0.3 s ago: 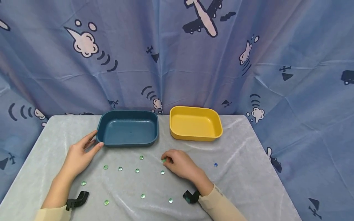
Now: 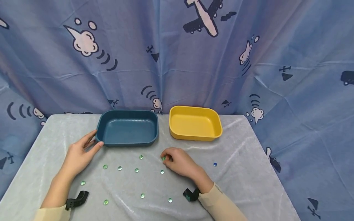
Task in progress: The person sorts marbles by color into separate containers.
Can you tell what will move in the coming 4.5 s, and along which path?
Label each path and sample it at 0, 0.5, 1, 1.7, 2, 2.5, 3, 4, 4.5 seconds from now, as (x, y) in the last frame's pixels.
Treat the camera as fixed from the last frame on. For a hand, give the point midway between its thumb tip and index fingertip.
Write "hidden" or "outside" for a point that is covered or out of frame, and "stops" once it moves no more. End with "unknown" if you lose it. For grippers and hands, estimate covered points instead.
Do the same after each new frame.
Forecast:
green glass marble: (163, 158) (160, 152) (156, 139) (149, 128) (144, 125) (134, 138) stops
right hand: (168, 160) (166, 153) (162, 140) (156, 127) (153, 124) (155, 125) (156, 126) (149, 149) (147, 157)

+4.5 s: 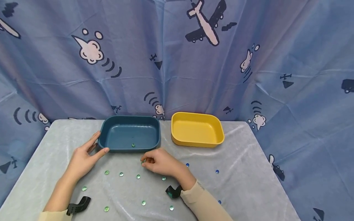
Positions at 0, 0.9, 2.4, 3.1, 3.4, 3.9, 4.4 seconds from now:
green glass marble: (142, 162) (143, 162) (136, 161) (140, 145) (147, 136) (148, 133) (135, 143)
right hand: (148, 164) (147, 164) (141, 163) (144, 147) (151, 137) (152, 134) (152, 134)

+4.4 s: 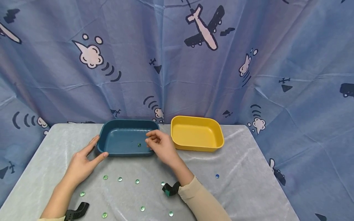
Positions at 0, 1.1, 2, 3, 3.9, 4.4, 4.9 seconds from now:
green glass marble: (137, 181) (137, 181) (137, 181) (138, 180) (136, 177) (132, 170) (135, 153)
right hand: (151, 138) (141, 161) (140, 180) (142, 184) (140, 179) (137, 173) (138, 155)

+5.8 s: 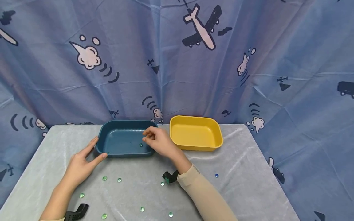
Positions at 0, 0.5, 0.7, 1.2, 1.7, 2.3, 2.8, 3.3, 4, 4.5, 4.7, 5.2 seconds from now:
green glass marble: (82, 195) (82, 195) (82, 195) (82, 195) (82, 195) (82, 195) (82, 195) (82, 194) (82, 195) (84, 184) (88, 173) (111, 145)
right hand: (149, 137) (147, 138) (144, 140) (128, 157) (110, 170) (93, 187) (88, 193) (86, 196) (89, 196) (92, 185) (97, 173) (121, 146)

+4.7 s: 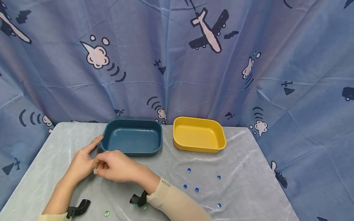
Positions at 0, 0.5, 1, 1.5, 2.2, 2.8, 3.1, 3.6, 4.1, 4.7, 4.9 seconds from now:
green glass marble: (95, 169) (119, 142) (137, 135) (144, 133) (117, 134) stops
right hand: (101, 170) (125, 144) (142, 136) (150, 132) (152, 131) (141, 145) (133, 158) (127, 173) (128, 175) (128, 178) (128, 178)

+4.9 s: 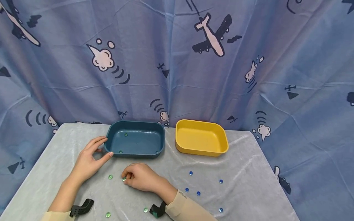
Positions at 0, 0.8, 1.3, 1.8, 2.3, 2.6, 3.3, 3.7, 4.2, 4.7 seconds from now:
green glass marble: (124, 179) (122, 173) (134, 158) (147, 146) (154, 144) (148, 151) (148, 151) (148, 151) (148, 151) hidden
right hand: (130, 180) (129, 176) (138, 160) (152, 148) (159, 144) (162, 143) (156, 146) (144, 153) (126, 165) (116, 170)

